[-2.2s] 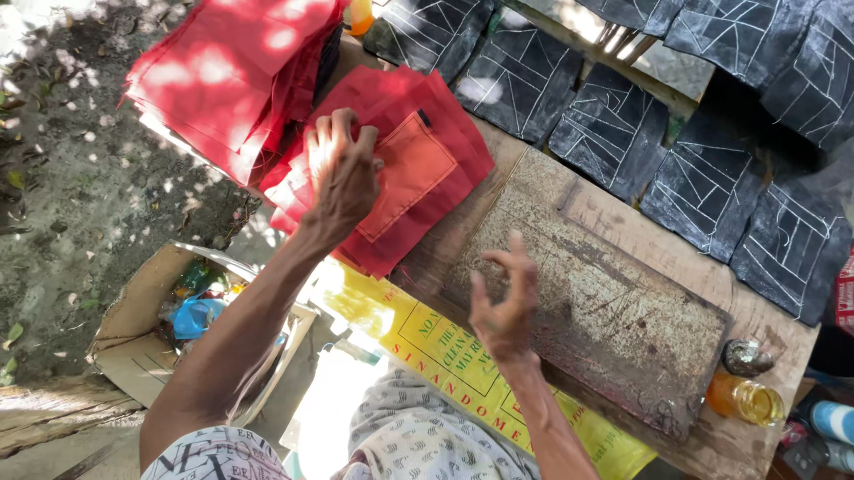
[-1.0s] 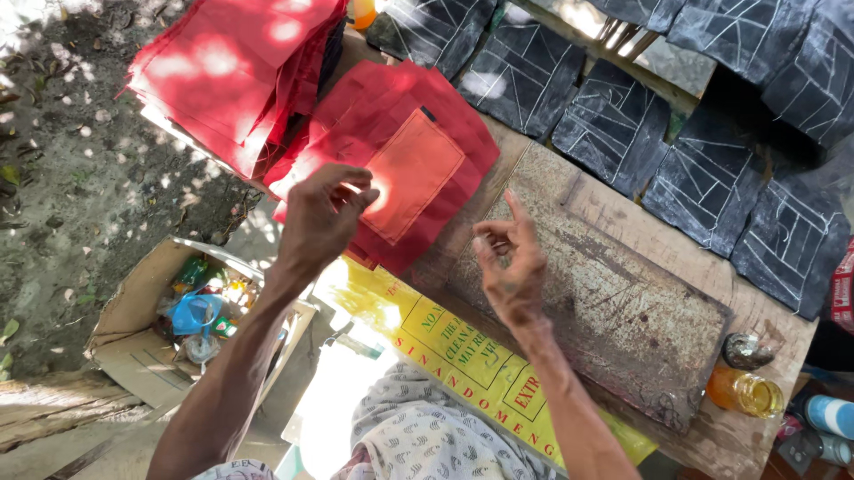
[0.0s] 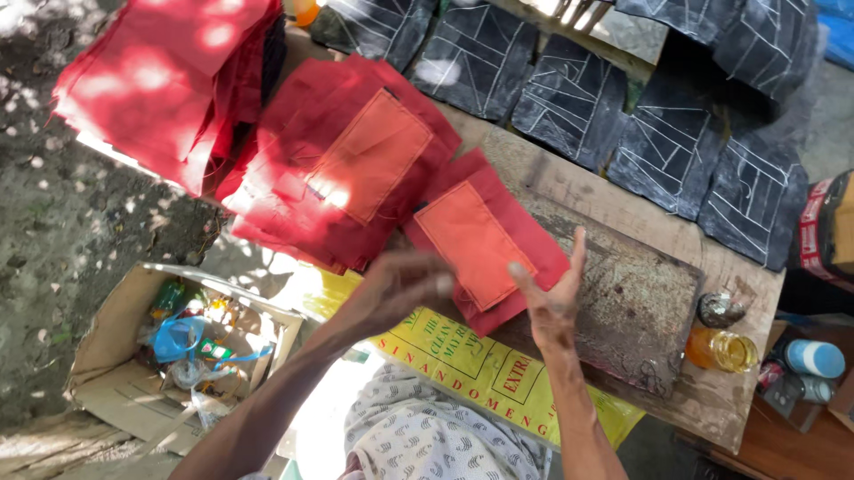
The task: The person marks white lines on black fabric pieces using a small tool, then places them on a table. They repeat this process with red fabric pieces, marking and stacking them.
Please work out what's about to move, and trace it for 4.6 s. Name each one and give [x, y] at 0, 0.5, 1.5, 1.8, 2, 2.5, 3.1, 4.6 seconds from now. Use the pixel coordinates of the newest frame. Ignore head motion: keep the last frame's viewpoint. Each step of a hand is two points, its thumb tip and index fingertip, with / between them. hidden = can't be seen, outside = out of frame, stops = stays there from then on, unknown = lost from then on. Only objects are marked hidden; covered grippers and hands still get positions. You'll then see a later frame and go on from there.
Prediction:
red fabric piece with orange patch: [479, 244] [572, 275] [589, 290] [616, 290] [625, 267] [622, 281] [697, 287] [657, 287]
left hand: [444, 284]/[448, 268] [544, 264]/[543, 227] [571, 280]/[586, 294] [618, 286]/[610, 293] [548, 350]/[570, 357] [597, 281]/[610, 243] [665, 288]/[682, 241] [617, 294]/[637, 243]
right hand: [515, 261]/[583, 223] [597, 316]/[683, 286] [701, 359]/[791, 346] [651, 312]/[716, 282] [639, 322]/[669, 309] [683, 363]/[746, 339] [753, 375]/[746, 340] [556, 386]/[584, 337]

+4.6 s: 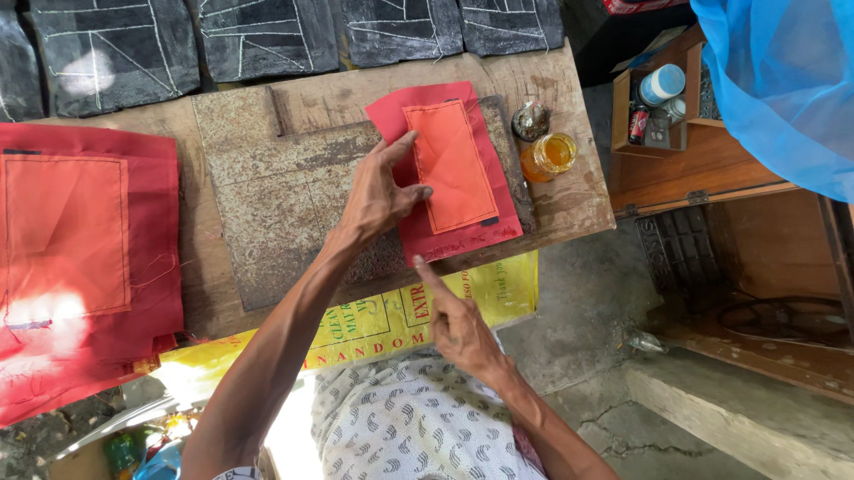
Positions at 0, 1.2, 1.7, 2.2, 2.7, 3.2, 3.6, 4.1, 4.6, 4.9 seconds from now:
left hand: [430, 196]/[412, 129] [426, 192]/[411, 125] [427, 177]/[413, 125] [414, 114]/[436, 102] [412, 119]/[434, 101] [408, 119]/[434, 98] [409, 115]/[433, 95] [416, 106]/[443, 99] [399, 91]/[406, 92] [416, 88]/[439, 100]
right hand: [445, 314]/[437, 253] [459, 310]/[422, 248] [495, 300]/[481, 238] [517, 275]/[513, 220] [597, 182]/[574, 169] [497, 286]/[505, 213] [453, 299]/[431, 233] [499, 308]/[504, 238] [505, 305]/[501, 232] [488, 299]/[468, 246]

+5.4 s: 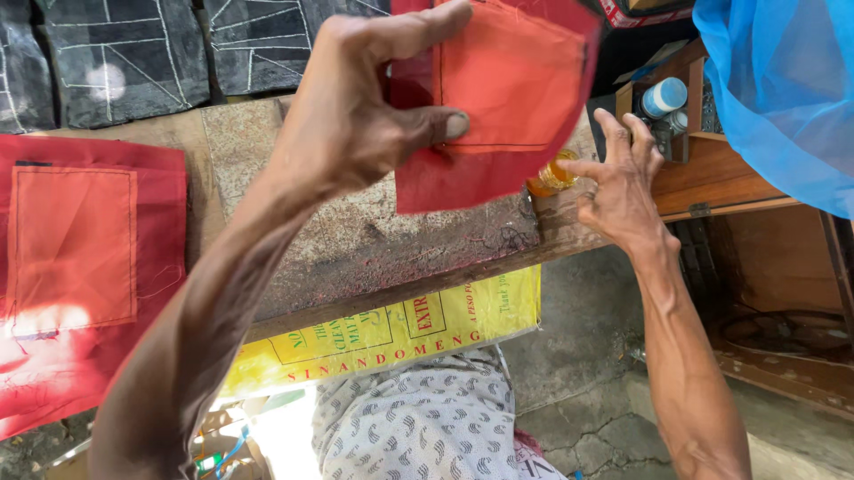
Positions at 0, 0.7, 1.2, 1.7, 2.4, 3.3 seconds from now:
red fabric piece with orange patch: [500, 87] [435, 207] stops
left hand: [461, 121]/[460, 8] [398, 244]/[383, 183] [397, 263]/[370, 177] [389, 264]/[367, 178] [374, 212]/[367, 175] [417, 191]/[423, 145]
right hand: [589, 200]/[567, 173] [655, 208]/[637, 194] [503, 311]/[509, 241] [492, 315]/[501, 242] [478, 304]/[488, 233] [608, 191]/[577, 179]

